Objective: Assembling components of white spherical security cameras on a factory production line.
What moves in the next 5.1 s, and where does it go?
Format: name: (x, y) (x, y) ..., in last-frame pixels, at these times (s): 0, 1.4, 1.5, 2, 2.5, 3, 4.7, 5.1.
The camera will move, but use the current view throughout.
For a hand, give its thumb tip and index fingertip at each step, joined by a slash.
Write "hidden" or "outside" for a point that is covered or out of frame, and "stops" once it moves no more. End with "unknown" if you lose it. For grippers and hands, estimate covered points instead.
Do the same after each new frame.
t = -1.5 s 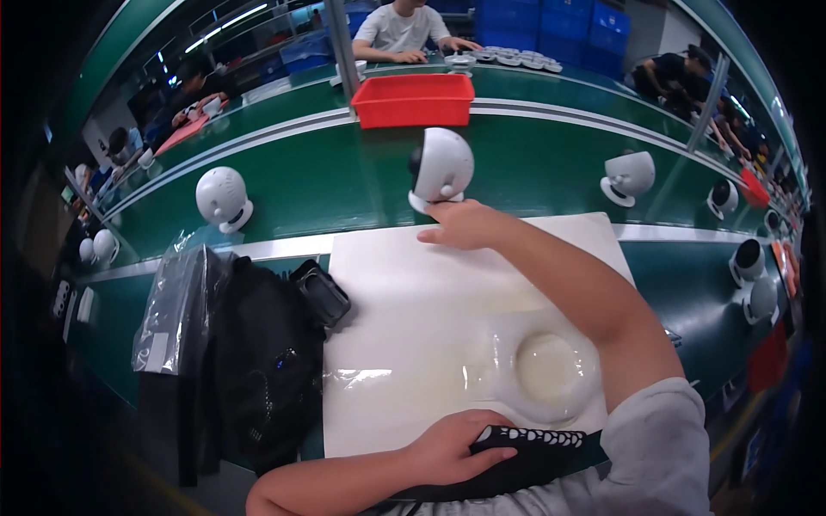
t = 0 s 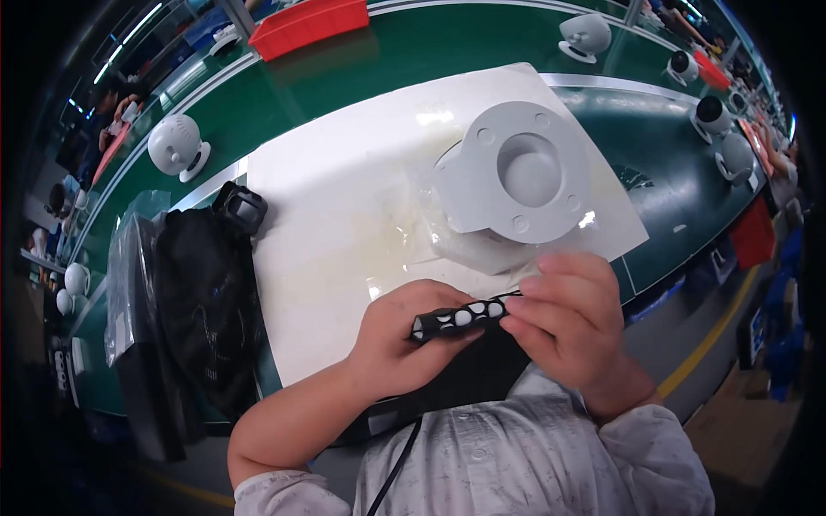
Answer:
black sheet of adhesive pads: (465, 348) (504, 342) (509, 341) (526, 337) (527, 334) (524, 335) (511, 350) (496, 370)
small black round pad: hidden hidden (590, 79) (557, 114) (533, 143) (511, 154) stops
small black round pad: hidden hidden hidden hidden (555, 64) hidden (545, 241) (545, 241)
left hand: (469, 332)/(471, 316) (477, 339)/(469, 323) (484, 338)/(474, 323) (491, 343)/(493, 327) (494, 343)/(495, 325) (495, 347)/(494, 326) (490, 349)/(497, 327) (469, 357)/(496, 330)
right hand: (508, 319)/(514, 303) (565, 262)/(589, 189) (575, 142)/(618, 50) (587, 146)/(603, 65) (556, 143)/(558, 41) (563, 196)/(557, 146) (565, 293)/(567, 228) (510, 357)/(501, 345)

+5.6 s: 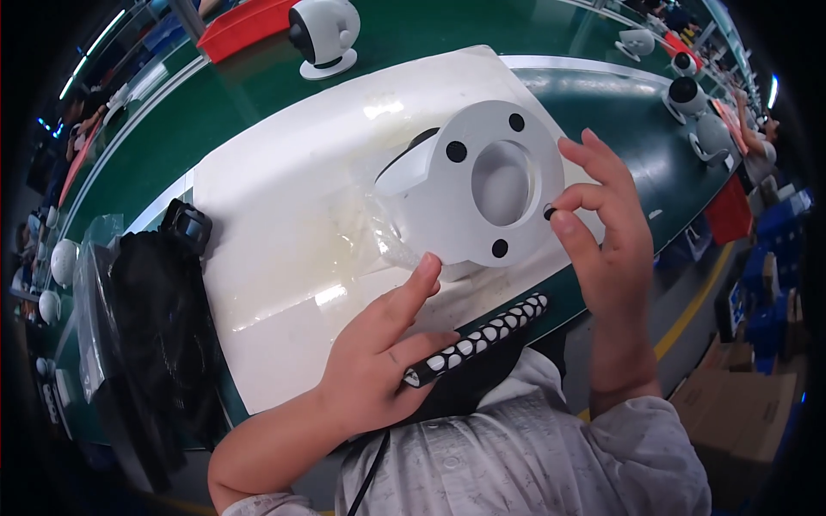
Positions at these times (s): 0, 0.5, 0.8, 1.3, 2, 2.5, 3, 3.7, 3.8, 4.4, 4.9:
white spherical security camera: (471, 188) (471, 188) (480, 58) (474, 9) (622, 19) stops
white spherical security camera: (324, 34) (324, 34) (324, 34) (324, 34) (417, 33) (445, 192) stops
black sheet of adhesive pads: (475, 361) (476, 360) (479, 351) (488, 341) (468, 351) (459, 361) (441, 346) (435, 357) (434, 358) (441, 362) (444, 349)
small black round pad: (516, 123) (516, 123) (503, 12) hidden hidden hidden hidden hidden hidden hidden hidden
small black round pad: (456, 151) (456, 151) (453, 42) hidden hidden hidden hidden hidden hidden hidden hidden
small black round pad: (499, 248) (499, 248) (503, 103) hidden hidden hidden hidden hidden hidden hidden hidden
left hand: (433, 357)/(446, 338) (440, 357)/(444, 340) (440, 362)/(451, 339) (451, 358)/(453, 332) (432, 362)/(437, 338) (425, 366)/(422, 348) (407, 321)/(401, 308) (414, 341)/(403, 332) (412, 339)/(409, 327) (415, 344)/(415, 327) (422, 343)/(416, 322)
right hand: (561, 212)/(562, 204) (601, 183)/(578, 154) (538, 63)/(526, 53) (444, 59)/(454, 65) (464, 8)/outside (580, 242)/(569, 193) (494, 310)/(501, 289) (501, 310)/(521, 294) (493, 311)/(512, 289) (551, 147)/(635, 38) (545, 170)/(511, 53)

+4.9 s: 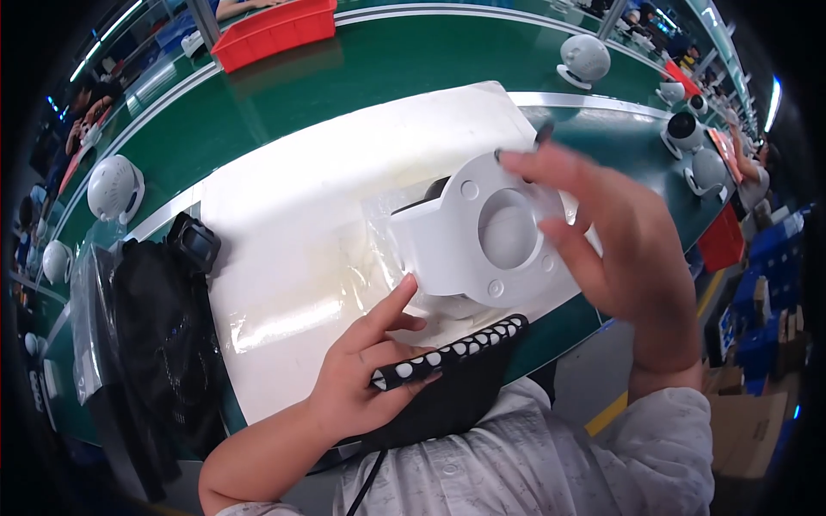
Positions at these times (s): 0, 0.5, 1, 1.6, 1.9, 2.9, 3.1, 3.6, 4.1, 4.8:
black sheet of adhesive pads: (449, 381) (449, 380) (446, 384) (443, 384) (441, 383) (415, 404) (422, 406) (445, 390) stops
right hand: (555, 223)/(543, 123) (499, 199)/(479, 135) (528, 230)/(512, 206) (501, 303)/(505, 288) (486, 315)/(492, 292) (457, 371)/(459, 356) (458, 367)/(461, 356) (548, 262)/(553, 250) (551, 302)/(551, 264) (540, 210)/(520, 195)

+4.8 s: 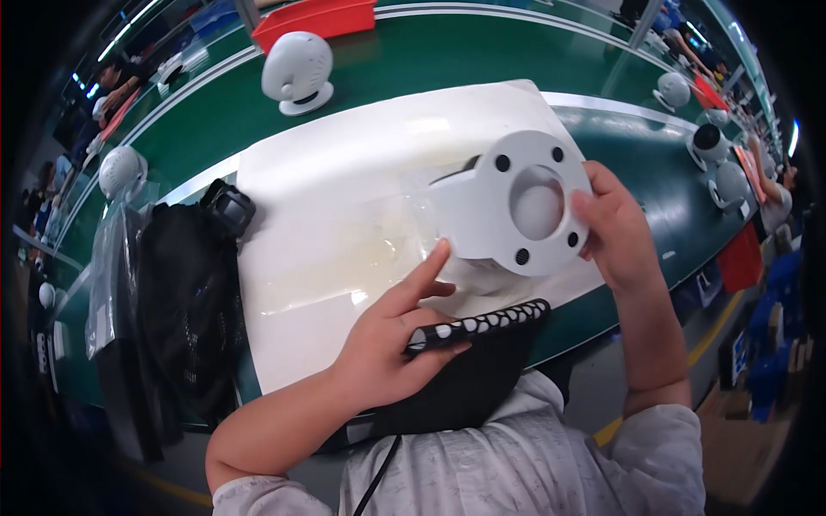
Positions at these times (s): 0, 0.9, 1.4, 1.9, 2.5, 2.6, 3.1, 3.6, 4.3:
white spherical security camera: (511, 209) (533, 51) stops
white spherical security camera: (298, 72) (298, 72) (380, 54) (499, 217) (506, 209) stops
black sheet of adhesive pads: (475, 361) (456, 343) (456, 353) (465, 360) (455, 355) (455, 353) (454, 359) (454, 357) (468, 348)
left hand: (459, 346)/(449, 334) (450, 333)/(452, 301) (449, 336)/(457, 306) (443, 354)/(445, 333) (434, 326)/(427, 306) (435, 326)/(426, 316) (436, 340)/(431, 332) (435, 340)/(438, 324) (445, 330)/(450, 303)
right hand: (574, 195)/(555, 183) (382, 104)/(387, 99) (406, 51)/(416, 46) (577, 196)/(543, 200) (510, 323)/(516, 305) (512, 325)/(518, 303) (521, 315)/(542, 296) (548, 302)/(586, 269) (581, 189)/(560, 140)

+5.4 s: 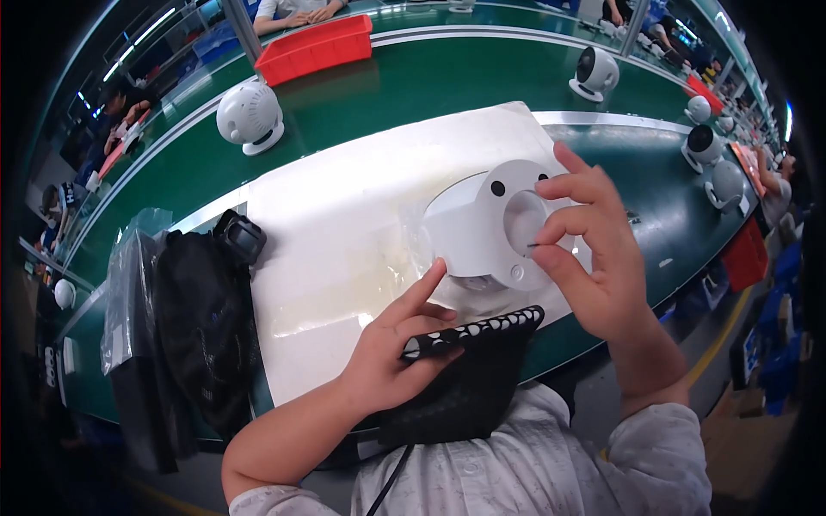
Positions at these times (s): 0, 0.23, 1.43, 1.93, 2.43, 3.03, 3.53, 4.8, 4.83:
white spherical security camera: (493, 228) (493, 228) (493, 228) (493, 228) (487, 114) (506, 69) stops
white spherical security camera: (249, 116) (249, 116) (249, 116) (249, 116) (249, 116) (249, 116) (378, 59) (492, 240) (492, 240)
black sheet of adhesive pads: (467, 372) (467, 369) (467, 375) (468, 372) (474, 369) (471, 357) (472, 362) (451, 391) (455, 383)
left hand: (449, 353)/(447, 330) (451, 352)/(449, 332) (451, 358)/(434, 350) (453, 355)/(434, 352) (457, 363)/(446, 347) (450, 359)/(441, 346) (453, 354)/(457, 322) (438, 379)/(453, 359) (440, 378)/(452, 358)
right hand: (542, 249)/(537, 233) (531, 274)/(526, 269) (563, 265)/(563, 256) (561, 310)/(571, 259) (516, 140)/(508, 125) (366, 137)/(366, 120) (415, 89)/(417, 79) (481, 374)/(480, 371) (482, 376)/(482, 372)

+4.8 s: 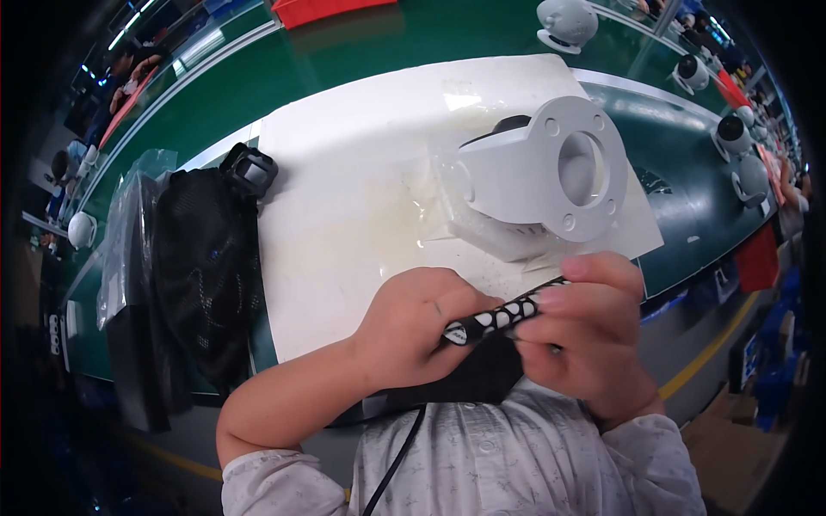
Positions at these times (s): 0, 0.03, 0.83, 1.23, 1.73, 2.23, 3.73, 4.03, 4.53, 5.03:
black sheet of adhesive pads: (488, 346) (490, 338) (499, 331) (505, 333) (506, 328) (505, 329) (495, 332) (503, 333) (503, 326) (501, 335)
left hand: (469, 332)/(491, 309) (472, 331)/(490, 308) (487, 320)/(463, 319) (484, 318)/(477, 304) (486, 316)/(469, 300) (486, 313)/(479, 295) (486, 311)/(492, 285) (489, 312)/(494, 281) (488, 302)/(482, 279) (488, 321)/(462, 313)
right hand: (527, 328)/(532, 323) (529, 330)/(536, 324) (579, 340)/(596, 329) (617, 129)/(651, 56) (633, 139)/(630, 86) (617, 133)/(646, 40) (580, 270)/(583, 227) (559, 287)/(574, 223) (573, 311)/(601, 266) (611, 258)/(618, 253)

